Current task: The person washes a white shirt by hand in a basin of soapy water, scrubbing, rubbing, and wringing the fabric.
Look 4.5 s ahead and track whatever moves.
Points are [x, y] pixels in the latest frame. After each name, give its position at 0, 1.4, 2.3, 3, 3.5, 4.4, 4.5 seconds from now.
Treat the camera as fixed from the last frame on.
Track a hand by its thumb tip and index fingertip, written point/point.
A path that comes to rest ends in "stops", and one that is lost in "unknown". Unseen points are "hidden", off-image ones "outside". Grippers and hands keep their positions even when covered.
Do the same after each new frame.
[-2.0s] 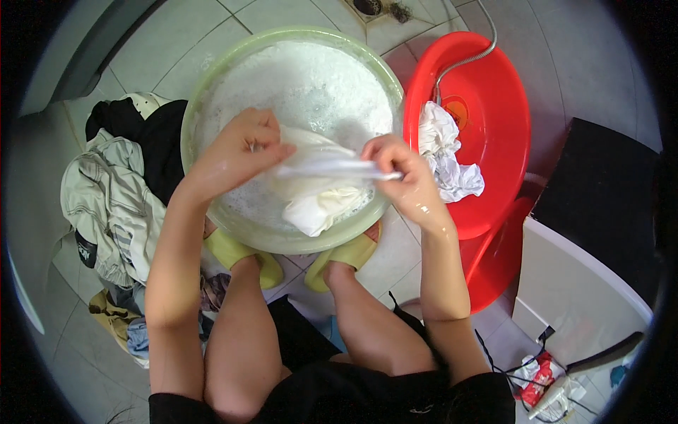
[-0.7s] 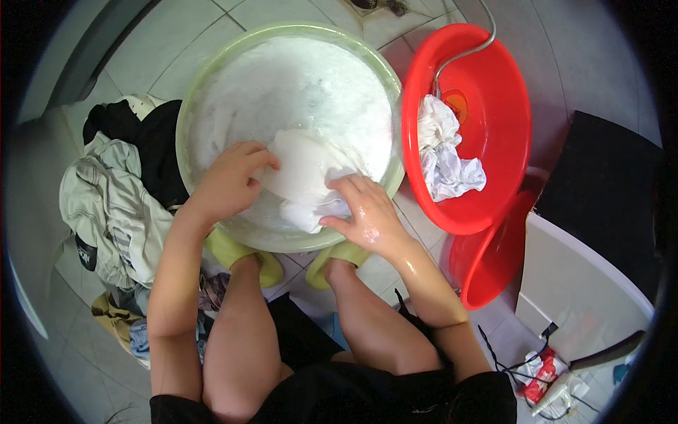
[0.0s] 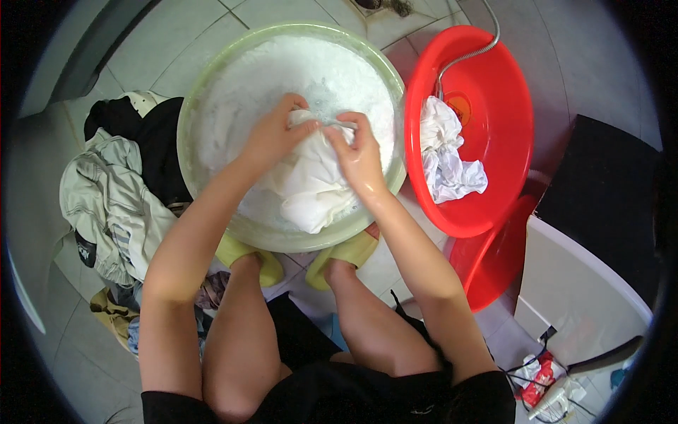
white shirt: [315, 178] [303, 186] [304, 184] [313, 181] [299, 175] [305, 188] [306, 186]
left hand: [308, 121]/[299, 118] [375, 147]/[353, 157] [279, 134]/[271, 111] [361, 160]/[350, 159] [367, 167]/[341, 176] [298, 119]/[292, 139] [299, 128]/[293, 138]
right hand: [326, 131]/[339, 126] [338, 139]/[316, 134] [317, 142]/[325, 135] [343, 127]/[323, 132] [337, 138]/[317, 136] [317, 132]/[301, 142] [320, 144]/[315, 144]

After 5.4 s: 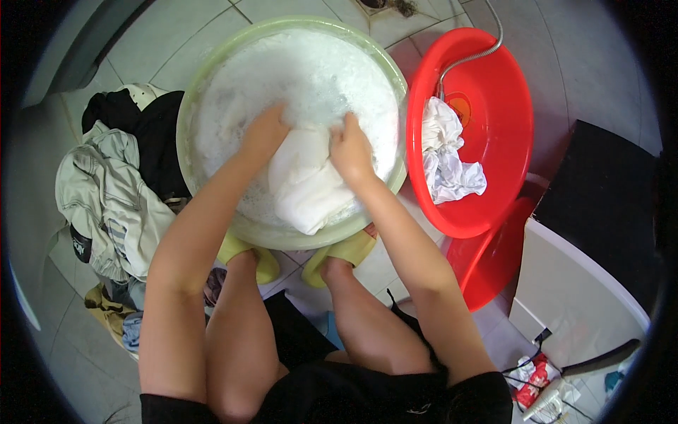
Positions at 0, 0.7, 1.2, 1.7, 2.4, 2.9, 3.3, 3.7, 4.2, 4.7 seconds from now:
left hand: [285, 120]/[280, 100] [361, 151]/[343, 151] [387, 185]/[363, 181] [392, 196]/[367, 192] [334, 123]/[323, 137] [357, 153]/[340, 157] [364, 164]/[347, 164] [291, 100]/[289, 107] [331, 138]/[326, 129] [374, 167]/[350, 170]
right hand: [332, 129]/[339, 121] [336, 123]/[315, 124] [332, 131]/[318, 140] [327, 136]/[313, 140] [319, 136]/[301, 139] [326, 145]/[309, 141] [336, 133]/[319, 137] [328, 124]/[328, 124] [331, 110]/[323, 111] [323, 133]/[304, 133]

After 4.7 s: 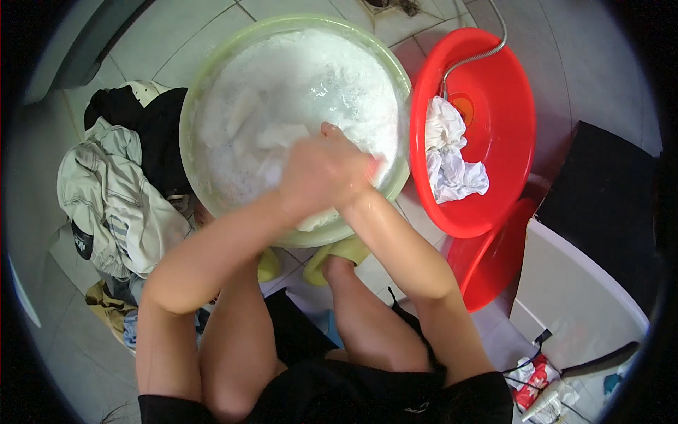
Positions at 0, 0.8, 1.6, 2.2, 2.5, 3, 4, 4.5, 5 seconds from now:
white shirt: [302, 178] [332, 156] [374, 145] [307, 132] [310, 160] [334, 147] [319, 148] [310, 148] [323, 164]
left hand: [372, 165]/[348, 167] [263, 165]/[251, 129] [268, 151]/[263, 120] [295, 138]/[296, 107] [290, 147]/[283, 137] [294, 165]/[283, 115] [378, 239]/[376, 208] [325, 225]/[345, 211] [276, 136]/[273, 113]
right hand: [320, 130]/[301, 131] [369, 167]/[358, 150] [544, 229]/[518, 159] [317, 133]/[322, 107] [310, 142]/[316, 139] [384, 108]/[372, 108] [390, 150]/[378, 136] [334, 119]/[331, 114] [413, 153]/[391, 122]

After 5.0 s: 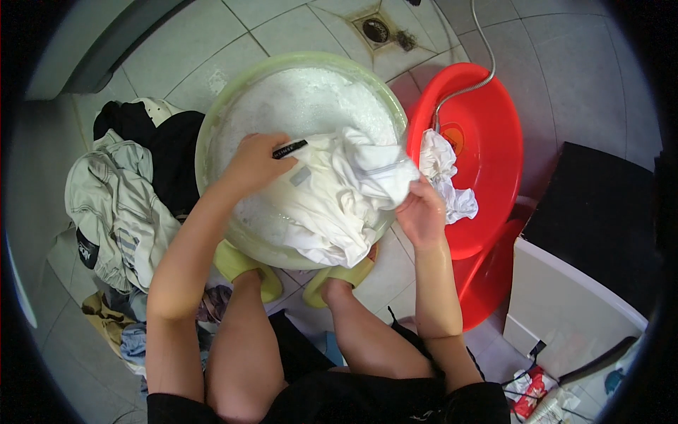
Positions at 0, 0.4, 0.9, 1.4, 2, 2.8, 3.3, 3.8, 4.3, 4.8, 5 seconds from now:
white shirt: [334, 193] [342, 212] [340, 215] [328, 213] [322, 218] [325, 201] [328, 213] [336, 208] [313, 200] [321, 206] [316, 210]
left hand: [291, 166]/[287, 143] [302, 224]/[331, 220] [322, 211]/[317, 188] [322, 164]/[312, 157] [359, 163]/[345, 161] [387, 191]/[374, 192] [322, 187]/[312, 176] [341, 168]/[335, 161] [376, 198]/[357, 195] [317, 161]/[307, 152] [296, 163]/[287, 150]
right hand: [414, 184]/[395, 156] [353, 192]/[336, 164] [375, 203]/[385, 179] [337, 165]/[345, 161] [351, 146]/[331, 145] [375, 176]/[361, 172] [370, 181]/[371, 179] [360, 149]/[354, 160] [355, 165]/[335, 168] [347, 170]/[350, 166] [342, 166]/[344, 159]

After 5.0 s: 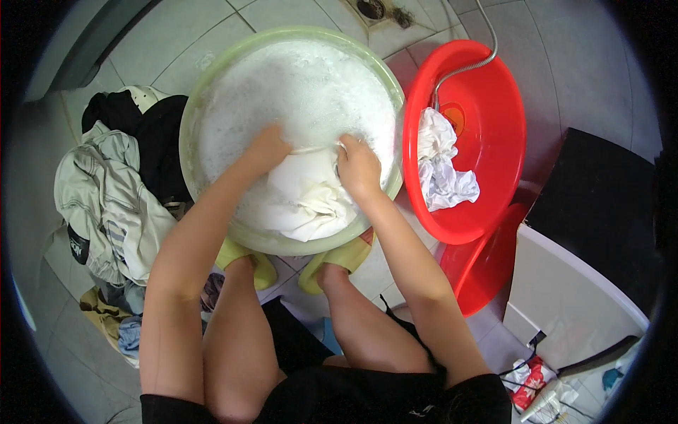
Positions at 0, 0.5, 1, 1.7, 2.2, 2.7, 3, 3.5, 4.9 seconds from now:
white shirt: [307, 193] [311, 192] [311, 200] [316, 184] [315, 193] [311, 195] [309, 197] [307, 192] [318, 210]
left hand: [286, 145]/[277, 132] [356, 172]/[346, 167] [350, 145]/[333, 152] [308, 140]/[312, 139] [313, 136]/[310, 133] [358, 173]/[345, 172] [340, 149]/[327, 155] [350, 170]/[340, 169] [351, 156]/[339, 147]
right hand: [333, 146]/[336, 139] [337, 133]/[319, 131] [327, 145]/[310, 147] [340, 154]/[337, 149] [333, 137]/[332, 138] [341, 135]/[328, 152] [337, 138]/[321, 147] [334, 143]/[326, 157] [333, 125]/[321, 133]

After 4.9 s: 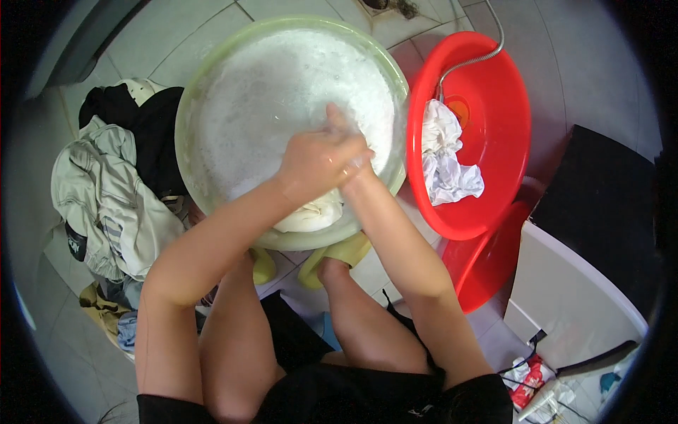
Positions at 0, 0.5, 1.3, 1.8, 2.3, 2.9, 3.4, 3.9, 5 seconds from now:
white shirt: [311, 204] [300, 202] [296, 189] [294, 191] [299, 190] [303, 191] [298, 187] [290, 194] [299, 177]
left hand: [345, 147]/[332, 138] [343, 145]/[324, 149] [352, 160]/[334, 160] [330, 138]/[316, 141] [317, 124]/[306, 138] [273, 140]/[266, 126] [294, 132]/[285, 125] [332, 132]/[312, 143] [300, 117]/[296, 116]
right hand: [326, 116]/[314, 124] [325, 130]/[315, 153] [328, 132]/[315, 152] [319, 141]/[305, 157] [318, 138]/[302, 147] [342, 185]/[354, 176] [318, 136]/[321, 134] [314, 127]/[298, 126] [328, 127]/[324, 126]

